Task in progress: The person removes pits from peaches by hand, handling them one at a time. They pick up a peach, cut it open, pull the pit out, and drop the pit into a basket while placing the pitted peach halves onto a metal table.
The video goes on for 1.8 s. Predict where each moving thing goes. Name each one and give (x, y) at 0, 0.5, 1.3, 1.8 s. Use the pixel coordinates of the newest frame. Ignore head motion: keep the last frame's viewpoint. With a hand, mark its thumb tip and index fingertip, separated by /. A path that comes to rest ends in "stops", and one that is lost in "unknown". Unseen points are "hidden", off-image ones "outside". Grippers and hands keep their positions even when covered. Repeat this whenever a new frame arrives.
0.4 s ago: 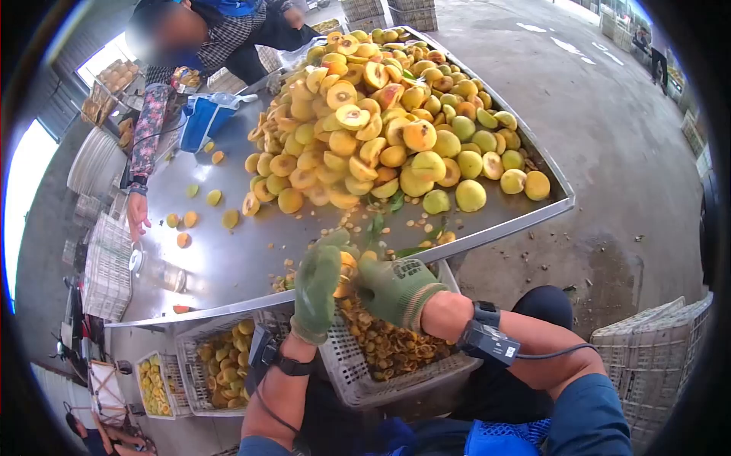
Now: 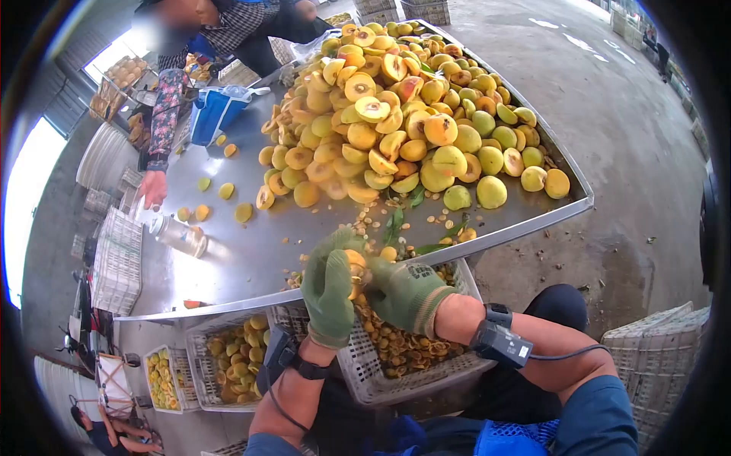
small metal pitting knife: (365, 276) (365, 275) (366, 280) (372, 290)
left hand: (336, 254)/(345, 235) (326, 252)/(340, 232) (343, 258)/(342, 245) (353, 268)/(351, 251)
right hand: (370, 295)/(374, 281) (371, 292)/(371, 277) (362, 300)/(370, 287) (366, 317)/(364, 319)

